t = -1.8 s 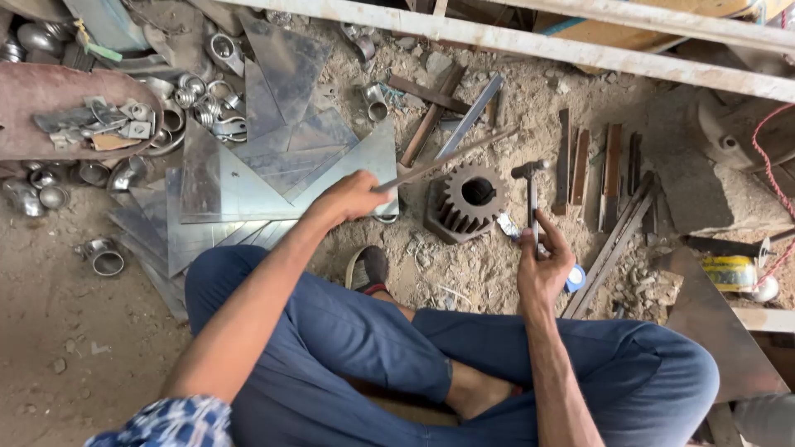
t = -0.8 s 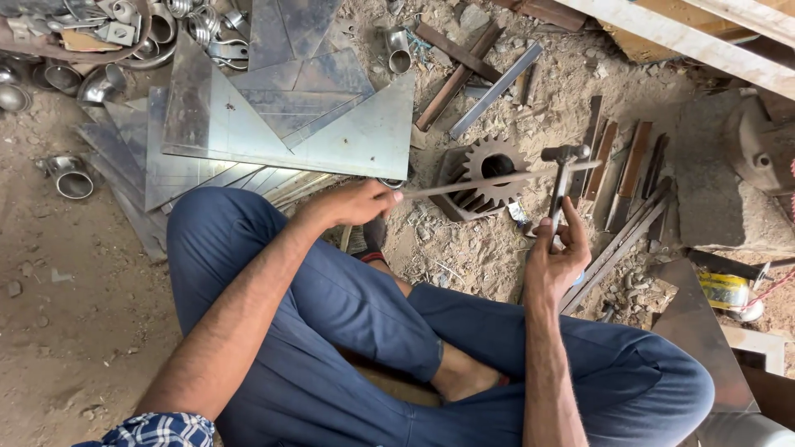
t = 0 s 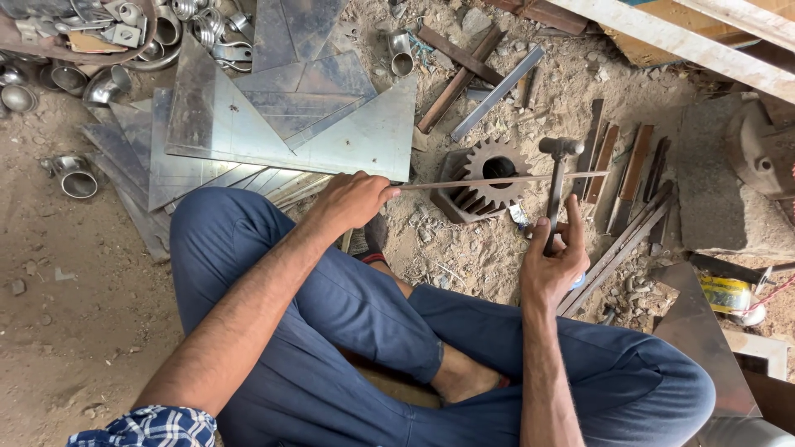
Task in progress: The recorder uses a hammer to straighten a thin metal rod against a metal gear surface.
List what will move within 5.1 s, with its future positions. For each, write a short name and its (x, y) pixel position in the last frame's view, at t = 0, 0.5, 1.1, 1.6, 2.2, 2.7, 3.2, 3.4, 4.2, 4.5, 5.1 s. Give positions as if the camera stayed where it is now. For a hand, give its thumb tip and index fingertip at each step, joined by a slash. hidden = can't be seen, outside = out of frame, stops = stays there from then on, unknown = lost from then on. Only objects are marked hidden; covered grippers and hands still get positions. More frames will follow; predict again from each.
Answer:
ball-peen hammer with metal handle: (555, 190) (567, 199) (529, 196) (568, 182) (610, 190) (583, 186) (588, 190) (581, 189) (609, 195) (539, 194) (587, 198)
thin flat metal strip: (494, 181) (502, 183) (514, 172) (497, 160) (498, 166) (499, 165) (513, 160) (511, 159) (521, 162) (528, 160) (527, 165)
left hand: (398, 192)/(378, 199) (400, 192)/(383, 196) (402, 185)/(389, 190) (404, 187)/(384, 208) (407, 191)/(382, 217) (407, 197)/(389, 202) (411, 191)/(399, 194) (412, 189)/(398, 192) (437, 197)/(415, 206) (441, 197)/(418, 205) (440, 195)/(426, 186)
right hand: (547, 219)/(574, 197) (552, 222)/(555, 218) (525, 227)/(522, 229) (560, 208)/(554, 214) (581, 212)/(581, 195) (571, 214)/(559, 218) (576, 212)/(561, 215) (568, 211)/(553, 218) (591, 221)/(583, 218) (540, 225)/(541, 227) (569, 228)/(564, 227)

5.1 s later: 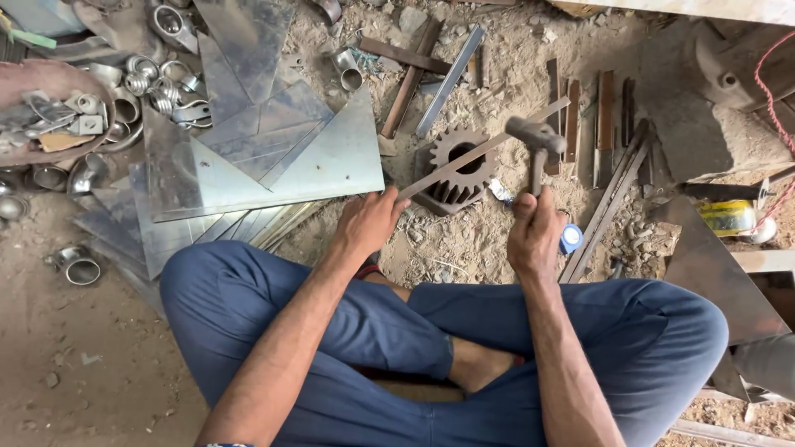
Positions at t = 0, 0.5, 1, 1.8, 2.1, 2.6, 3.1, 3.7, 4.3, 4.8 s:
ball-peen hammer with metal handle: (537, 168) (549, 156) (537, 162) (550, 163) (510, 168) (667, 189) (613, 222) (488, 201) (494, 230) (494, 230)
thin flat metal strip: (479, 150) (480, 144) (483, 147) (478, 149) (487, 151) (546, 145) (422, 90) stops
thin flat metal strip: (602, 205) (602, 205) (602, 205) (602, 205) (602, 205) (602, 205) (602, 205) (602, 205) (602, 205) (650, 204)
left hand: (406, 198)/(392, 193) (403, 192)/(389, 208) (404, 190)/(389, 212) (404, 199)/(389, 200) (414, 201)/(397, 199) (498, 197)/(477, 214) (566, 117)/(517, 114) (422, 187)/(423, 178) (436, 202)/(434, 187) (435, 203)/(436, 197)
right hand: (528, 199)/(525, 199) (539, 190)/(533, 197) (532, 188)/(520, 196) (541, 192)/(533, 194) (517, 197)/(518, 208) (676, 215)/(647, 228) (641, 251)/(634, 253) (526, 233)/(551, 195) (578, 190)/(571, 189) (620, 227)/(643, 235)

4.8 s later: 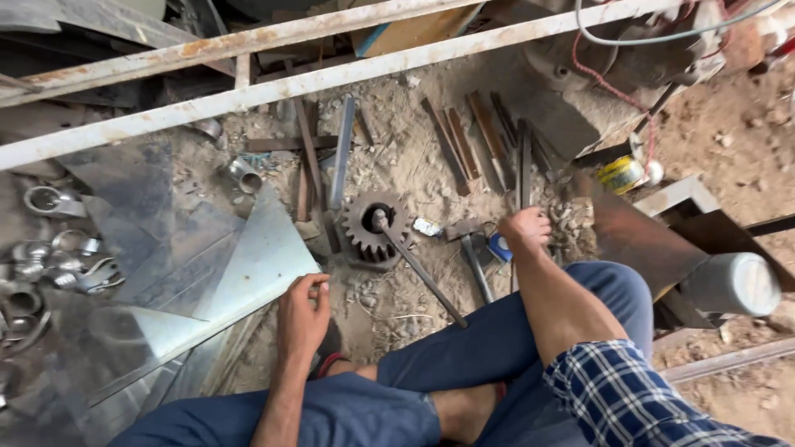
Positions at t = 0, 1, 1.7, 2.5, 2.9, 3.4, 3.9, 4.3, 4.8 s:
ball-peen hammer with metal handle: (417, 267) (417, 267) (417, 267) (417, 267) (396, 270) (387, 273) (380, 277) (371, 298) (371, 298)
thin flat metal strip: (519, 192) (519, 194) (386, 228) (341, 255) (332, 253) (341, 239) (328, 242) (327, 244) (311, 252)
left hand: (325, 285)/(326, 278) (326, 292)/(327, 288) (274, 288)/(251, 276) (247, 296)/(260, 289) (240, 296)/(252, 291) (228, 299)/(240, 293) (226, 298)/(236, 295) (225, 300)/(237, 296) (218, 302)/(228, 298)
right hand: (514, 218)/(535, 216) (518, 191)/(532, 197) (383, 223)/(384, 216) (373, 266)/(404, 219) (374, 280)/(388, 270) (374, 279)/(389, 267) (373, 275)/(388, 272) (381, 250)/(402, 213) (393, 242)/(403, 201)

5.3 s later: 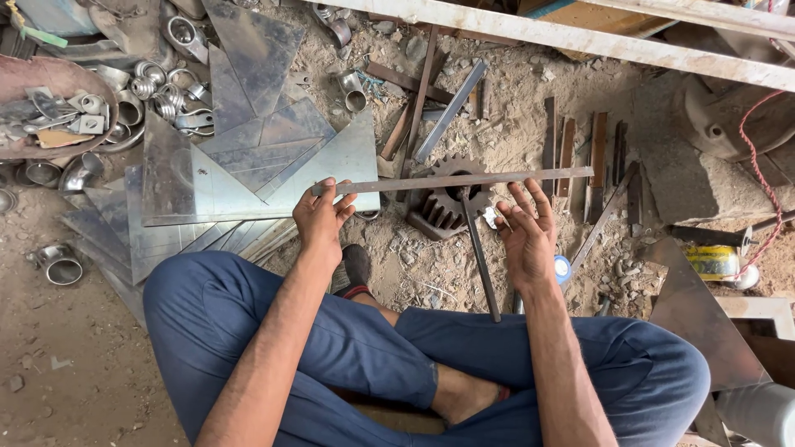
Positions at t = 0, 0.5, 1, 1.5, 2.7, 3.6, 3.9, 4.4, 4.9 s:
left hand: (331, 182)/(334, 183) (326, 183)/(318, 177) (327, 186)/(324, 181) (326, 183)/(325, 179) (328, 203)/(321, 174) stops
right hand: (515, 209)/(531, 180) (530, 211)/(544, 190) (566, 210)/(608, 171) (562, 220)/(602, 177) (598, 208)/(613, 187) (600, 206)/(613, 178) (588, 208)/(611, 180) (588, 213)/(609, 182) (594, 213)/(609, 181)

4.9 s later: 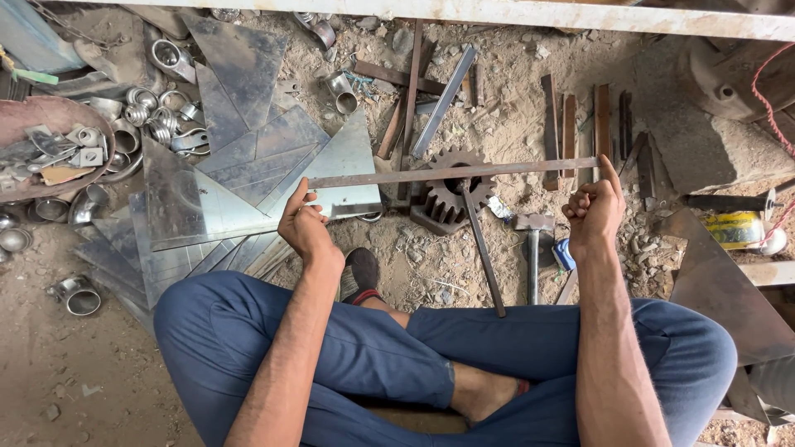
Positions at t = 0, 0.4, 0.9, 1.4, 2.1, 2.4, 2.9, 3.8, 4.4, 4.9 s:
thin flat metal strip: (453, 173) (454, 172) (455, 173) (457, 172) (456, 173) (458, 172) (483, 164) (483, 171) stops
left hand: (317, 217)/(307, 180) (319, 218)/(310, 179) (318, 218)/(310, 180) (321, 219)/(312, 180) (309, 206)/(310, 191) (310, 207)/(313, 185) (329, 194)/(330, 181) (371, 204)/(356, 183) (349, 198)/(346, 188) (345, 190)/(352, 184)
right hand: (589, 191)/(602, 156) (589, 191)/(606, 157) (584, 193)/(604, 159) (582, 194)/(608, 159) (593, 186)/(605, 145) (504, 213)/(476, 175) (503, 204)/(478, 169) (502, 204)/(492, 172) (505, 204)/(494, 174) (507, 201)/(502, 168)

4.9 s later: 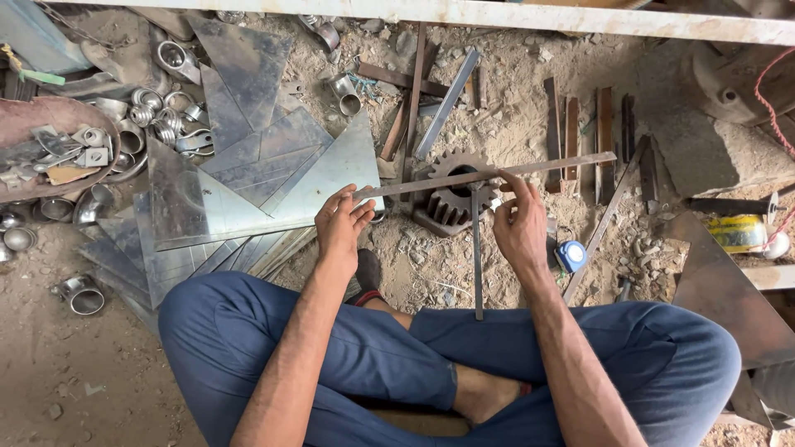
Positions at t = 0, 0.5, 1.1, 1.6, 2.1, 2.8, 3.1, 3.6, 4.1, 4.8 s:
left hand: (347, 193)/(354, 187) (342, 194)/(355, 188) (347, 199)/(346, 184) (354, 196)/(335, 179) stops
right hand: (508, 205)/(503, 173) (514, 205)/(523, 166) (520, 200)/(524, 174) (515, 206)/(509, 180) (522, 201)/(539, 166) (518, 202)/(525, 168) (503, 208)/(500, 175) (506, 209)/(506, 167) (515, 208)/(506, 169) (510, 205)/(501, 179)

